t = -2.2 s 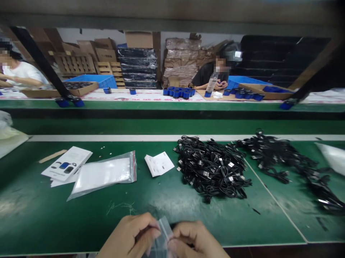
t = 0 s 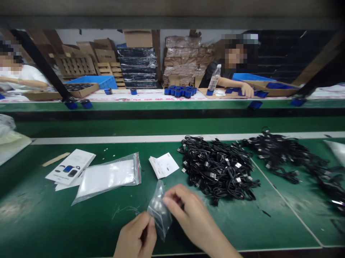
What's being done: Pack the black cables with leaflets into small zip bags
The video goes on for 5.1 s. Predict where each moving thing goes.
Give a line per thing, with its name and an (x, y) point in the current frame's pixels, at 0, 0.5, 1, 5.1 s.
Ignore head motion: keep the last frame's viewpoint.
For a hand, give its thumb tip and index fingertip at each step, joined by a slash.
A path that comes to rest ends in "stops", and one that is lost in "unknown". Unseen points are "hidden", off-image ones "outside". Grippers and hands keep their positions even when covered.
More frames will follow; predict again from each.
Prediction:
small clear zip bag: (160, 211) (157, 208) (154, 205) (155, 212)
small folded white leaflet: (165, 165) (160, 166) (164, 160) (152, 208)
right hand: (167, 196)/(165, 198) (151, 161)/(156, 153) (169, 161)/(170, 168) (215, 159)/(211, 160)

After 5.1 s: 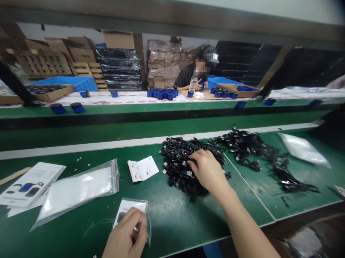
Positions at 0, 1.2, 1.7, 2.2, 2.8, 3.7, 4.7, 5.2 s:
small clear zip bag: (132, 221) (129, 218) (133, 228) (142, 250) (146, 248) (154, 252) outside hidden
small folded white leaflet: (131, 217) (126, 214) (130, 225) (141, 252) (145, 255) (154, 257) outside hidden
coiled black USB cable: hidden (149, 229) (140, 229) (139, 247) (146, 252) (152, 254) outside hidden
left hand: (147, 217)/(146, 235) (144, 230)/(147, 231) unknown
right hand: (191, 159)/(188, 160) (160, 235)/(151, 225) (157, 238)/(153, 245) (156, 244)/(157, 254) (157, 226)/(157, 238) (156, 228)/(157, 239) (168, 194)/(165, 189) (118, 199)/(116, 202)

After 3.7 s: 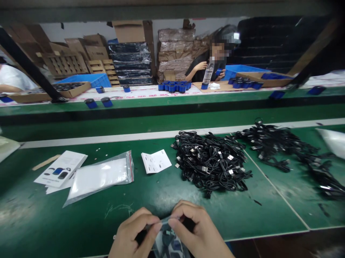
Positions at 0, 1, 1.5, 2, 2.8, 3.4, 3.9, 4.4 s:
small clear zip bag: (168, 241) (109, 239) hidden hidden hidden hidden hidden hidden
small folded white leaflet: (168, 245) (109, 243) hidden hidden hidden hidden hidden hidden
coiled black USB cable: (167, 242) (107, 242) hidden hidden hidden hidden hidden hidden
stack of small clear zip bags: (101, 176) (101, 176) (101, 176) (101, 176) (101, 176) (107, 176) (109, 176) (119, 165)
left hand: (160, 220)/(160, 233) (115, 214)/(113, 230) unknown
right hand: (170, 218)/(171, 229) (181, 188)/(178, 182) (133, 187)/(131, 190) (122, 162)/(125, 156) (120, 164)/(123, 165) (115, 165)/(119, 166) (119, 164)/(123, 164) (123, 154)/(127, 157)

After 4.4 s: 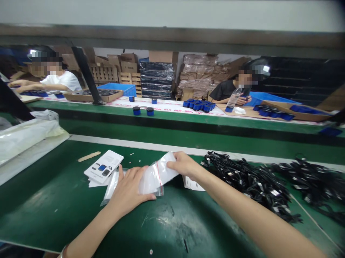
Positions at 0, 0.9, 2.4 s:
stack of small clear zip bags: (159, 173) (200, 232) (200, 219)
left hand: (154, 194)/(148, 168) (190, 219)/(192, 208) (191, 212)/(191, 216)
right hand: (161, 163)/(163, 166) (213, 226)/(209, 221) (208, 238)/(210, 230)

